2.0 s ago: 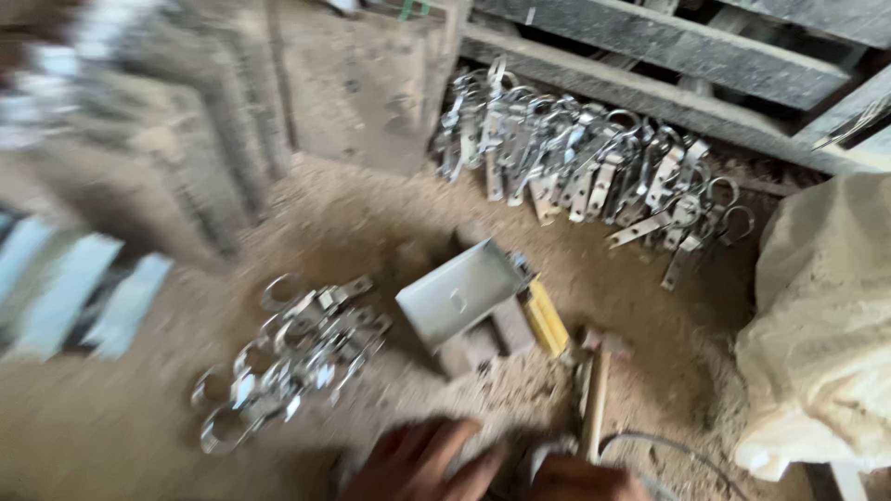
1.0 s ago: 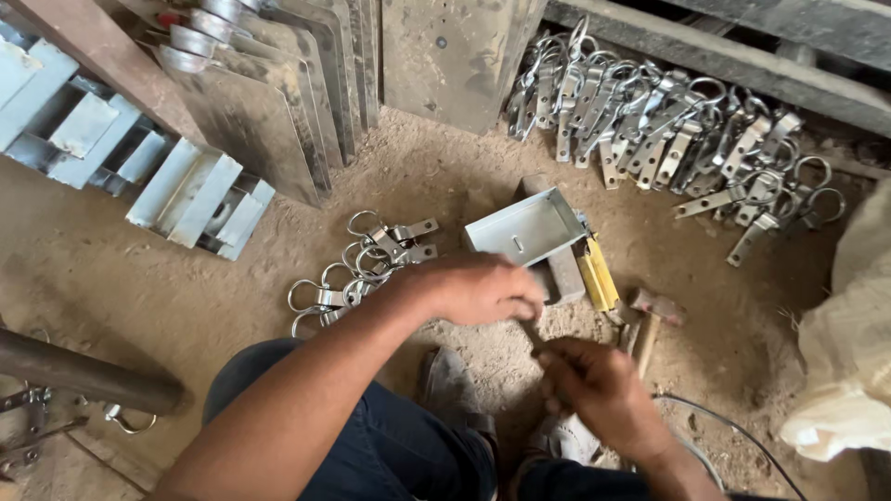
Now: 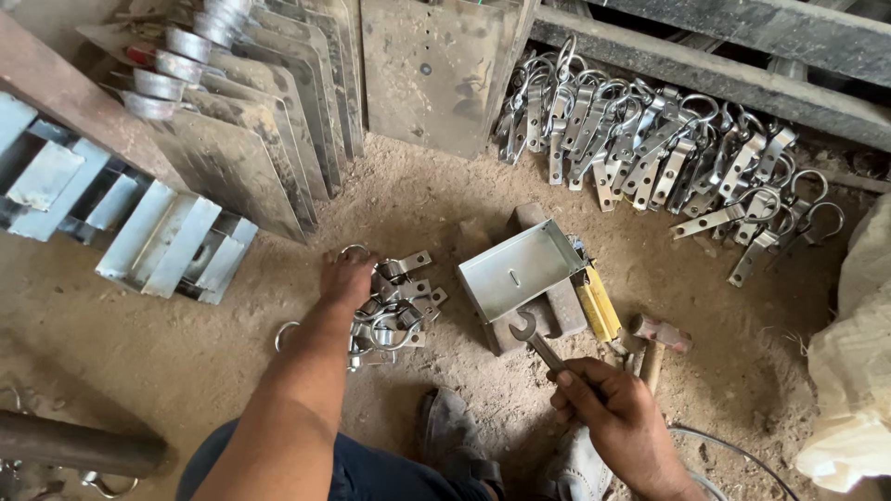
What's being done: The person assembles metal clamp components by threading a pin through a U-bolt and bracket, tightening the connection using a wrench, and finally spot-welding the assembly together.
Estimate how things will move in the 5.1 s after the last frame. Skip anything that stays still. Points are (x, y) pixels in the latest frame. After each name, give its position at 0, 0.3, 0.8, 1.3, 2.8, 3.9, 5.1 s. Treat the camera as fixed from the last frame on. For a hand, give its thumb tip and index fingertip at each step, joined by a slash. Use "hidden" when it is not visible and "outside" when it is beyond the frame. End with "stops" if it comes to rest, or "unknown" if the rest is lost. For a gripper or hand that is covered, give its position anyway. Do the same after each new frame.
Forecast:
open-ended steel wrench: (554, 363) (548, 334) (589, 333) (580, 378) (515, 445) (525, 450) (712, 449)
steel ring clamp with flat bracket: (373, 276) (371, 275) (381, 177) (501, 387) (476, 396) (461, 402) (492, 357)
left hand: (361, 278)/(376, 256) (370, 283)/(375, 256) (396, 164)/(378, 165) (474, 290)/(494, 318) (462, 327)/(498, 359) (457, 322)/(502, 365) (475, 309)/(504, 339)
right hand: (564, 378)/(556, 385) (562, 353)/(550, 362) (602, 352)/(580, 354) (596, 396)/(572, 403) (520, 464)/(503, 493) (525, 468)/outside (696, 471)/(667, 433)

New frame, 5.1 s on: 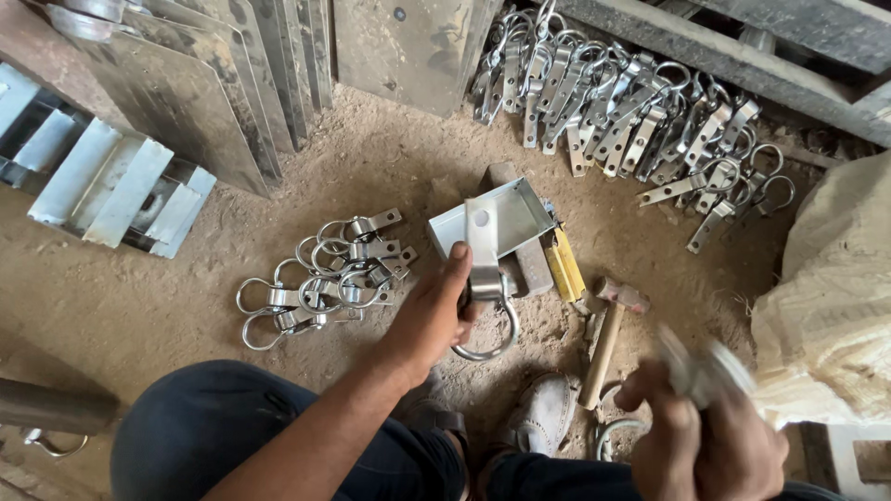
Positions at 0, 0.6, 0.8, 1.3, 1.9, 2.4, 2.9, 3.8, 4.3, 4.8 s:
open-ended steel wrench: (685, 373) (563, 317) (558, 323) (549, 330) (521, 360) (509, 376) (526, 375) stops
steel ring clamp with flat bracket: (484, 284) (498, 286) (498, 294) (498, 304) (468, 300) (469, 306) (481, 325) (480, 328) (483, 326) (480, 305)
left hand: (459, 254)/(486, 286) (492, 276)/(514, 277) (500, 286)/(522, 274) (493, 287)/(510, 271) (451, 257)/(476, 298) (456, 269)/(481, 315) (475, 277)/(484, 325) (468, 269)/(491, 324) (470, 269)/(491, 327) (467, 261)/(493, 303)
right hand: (669, 393)/(644, 362) (560, 334)/(545, 335) (536, 344)/(531, 346) (524, 353)/(523, 351) (524, 367)/(513, 371) (521, 376)/(502, 398) (524, 387)/(517, 409) (531, 382)/(514, 410) (532, 378)/(514, 407) (532, 366)/(513, 402)

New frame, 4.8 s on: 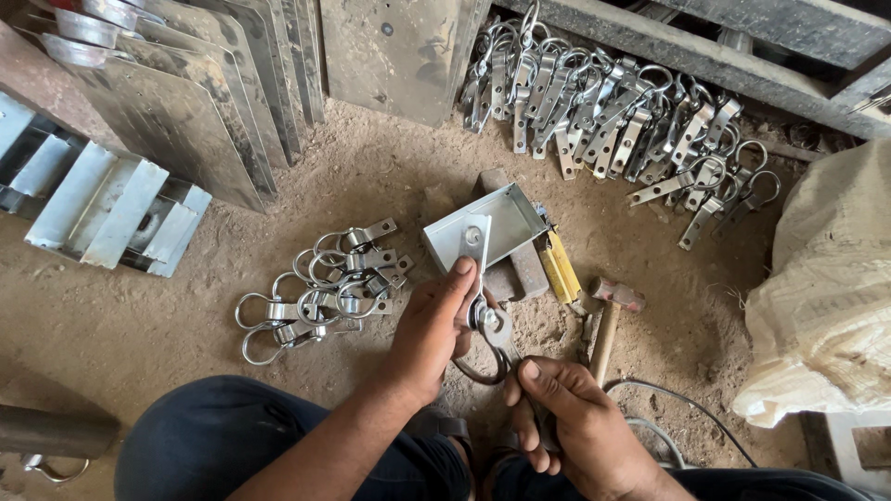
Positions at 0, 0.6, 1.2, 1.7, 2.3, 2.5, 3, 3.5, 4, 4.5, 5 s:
open-ended steel wrench: (519, 373) (556, 332) (531, 353) (511, 364) (508, 368) (507, 371) (520, 389) (550, 356) (576, 328) (558, 340) (530, 356)
steel ring clamp with flat bracket: (476, 306) (467, 296) (473, 311) (465, 296) (473, 291) (474, 294) (474, 295) (472, 277) (504, 292) (519, 322) (475, 317)
left hand: (461, 263)/(488, 304) (454, 261)/(472, 270) (464, 267)/(481, 309) (459, 268)/(484, 305) (473, 280)/(475, 282) (474, 281)/(471, 286) (482, 292)/(469, 288) (428, 248)/(458, 283) (492, 282)/(511, 288) (513, 319)/(537, 288) (465, 276)/(487, 286)
right hand: (529, 365)/(512, 402) (567, 341)/(541, 363) (525, 369)/(514, 328) (509, 385)/(507, 336) (522, 380)/(483, 368) (524, 383)/(481, 374) (540, 383)/(493, 385) (588, 378)/(578, 349) (557, 343)/(554, 337) (538, 345)/(531, 363) (514, 367)/(514, 373)

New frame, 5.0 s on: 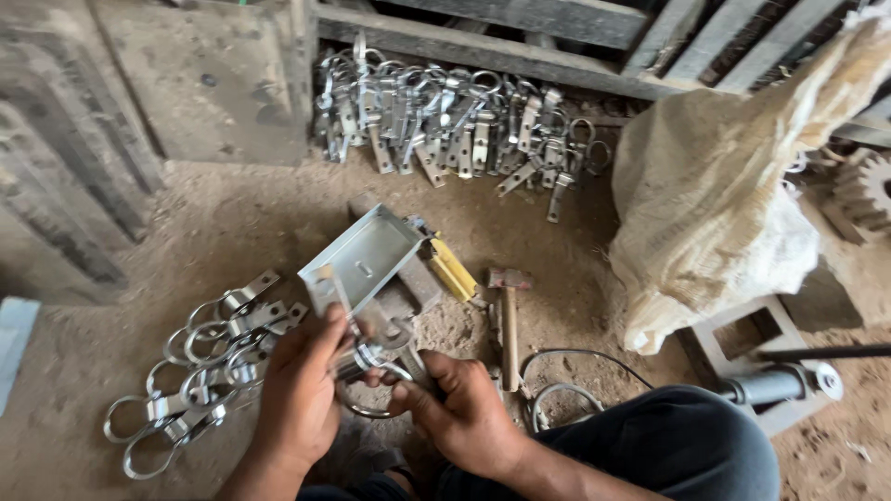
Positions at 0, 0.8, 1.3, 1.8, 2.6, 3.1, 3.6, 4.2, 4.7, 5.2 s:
open-ended steel wrench: (419, 373) (446, 335) (451, 337) (452, 342) (442, 354) (451, 330) (449, 332) (444, 334) (444, 340) hidden
steel ring clamp with flat bracket: (356, 354) (389, 340) (385, 343) (384, 337) (374, 349) (390, 335) (391, 332) (387, 341) (376, 334) (366, 313)
left hand: (334, 317)/(362, 320) (391, 341)/(397, 317) (400, 339)/(381, 299) (353, 318)/(384, 320) (347, 310)/(377, 300) (392, 343)/(393, 307) (385, 330)/(396, 307) (390, 336)/(377, 295) (333, 316)/(378, 327) (309, 301)/(362, 324)
right hand: (406, 389)/(408, 394) (439, 343)/(422, 354) (443, 347)/(434, 374) (439, 352)/(423, 363) (427, 365)/(423, 388) (446, 341)/(434, 360) (443, 345)/(430, 361) (445, 346)/(432, 360) (437, 352)/(425, 374) (555, 291)/(541, 287)

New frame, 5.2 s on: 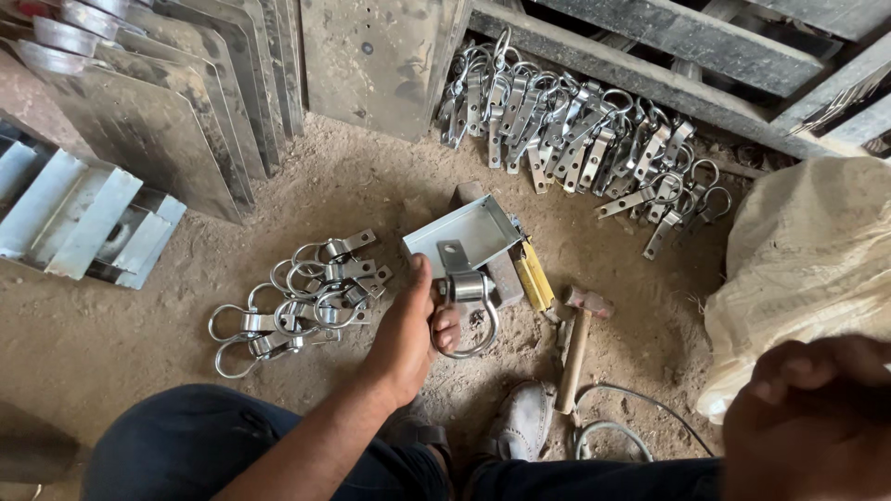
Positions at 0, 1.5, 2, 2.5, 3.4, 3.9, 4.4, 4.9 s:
open-ended steel wrench: hidden (648, 317) (563, 328) (500, 337) (590, 286) (503, 337) (488, 384) (612, 272)
steel ring clamp with flat bracket: (465, 289) (459, 287) (458, 286) (450, 294) (523, 335) (453, 313) (467, 312) (512, 346)
left hand: (417, 265)/(457, 299) (439, 268)/(451, 291) (414, 262)/(461, 290) (421, 265)/(465, 287) (524, 374)/(536, 331) (420, 279)/(454, 279) (435, 276)/(470, 262) (501, 328)/(504, 295)
right hand: (679, 319)/(662, 311) (599, 347)/(573, 344) (610, 366)/(586, 368) (525, 355)/(513, 349) (561, 297)/(556, 294) (471, 363)/(474, 344) (478, 377)/(493, 352) (604, 277)/(597, 288)

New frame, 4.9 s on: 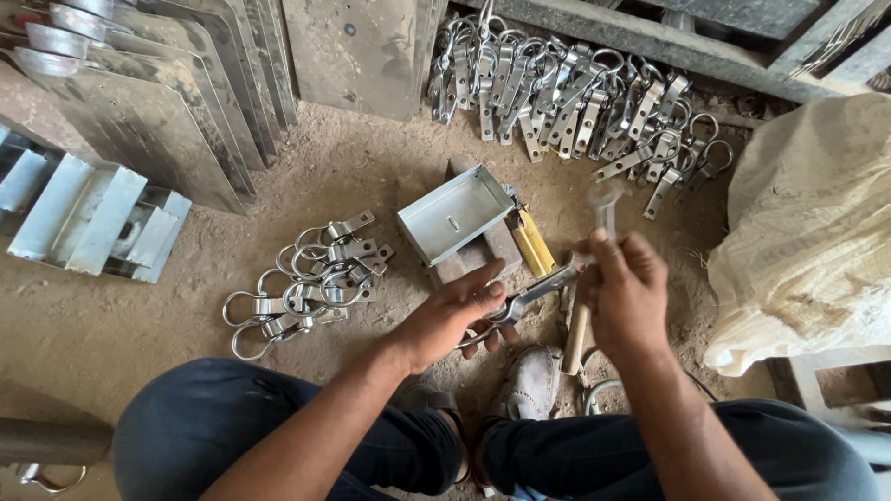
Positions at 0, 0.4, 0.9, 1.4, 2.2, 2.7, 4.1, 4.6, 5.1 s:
open-ended steel wrench: (606, 230) (556, 265) (503, 306) (498, 320) (497, 284) (524, 270) (531, 270) (582, 247) (550, 246)
steel ring clamp with flat bracket: (510, 308) (479, 283) (461, 272) (450, 270) (452, 271) (430, 267) (470, 292) (513, 309) (484, 295)
left hand: (496, 289)/(500, 259) (456, 247)/(481, 239) (430, 227)/(479, 228) (412, 226)/(466, 220) (428, 244)/(434, 214) (444, 251)/(441, 228) (457, 307)/(462, 311) (497, 341)/(500, 334) (485, 276)/(478, 300)
right hand: (598, 235)/(591, 246) (568, 270)/(551, 274) (520, 322)/(505, 321) (519, 346)/(519, 340) (513, 302)/(511, 307) (507, 295)/(496, 289) (530, 270)/(534, 258) (564, 251)/(552, 271) (551, 258)/(527, 274)

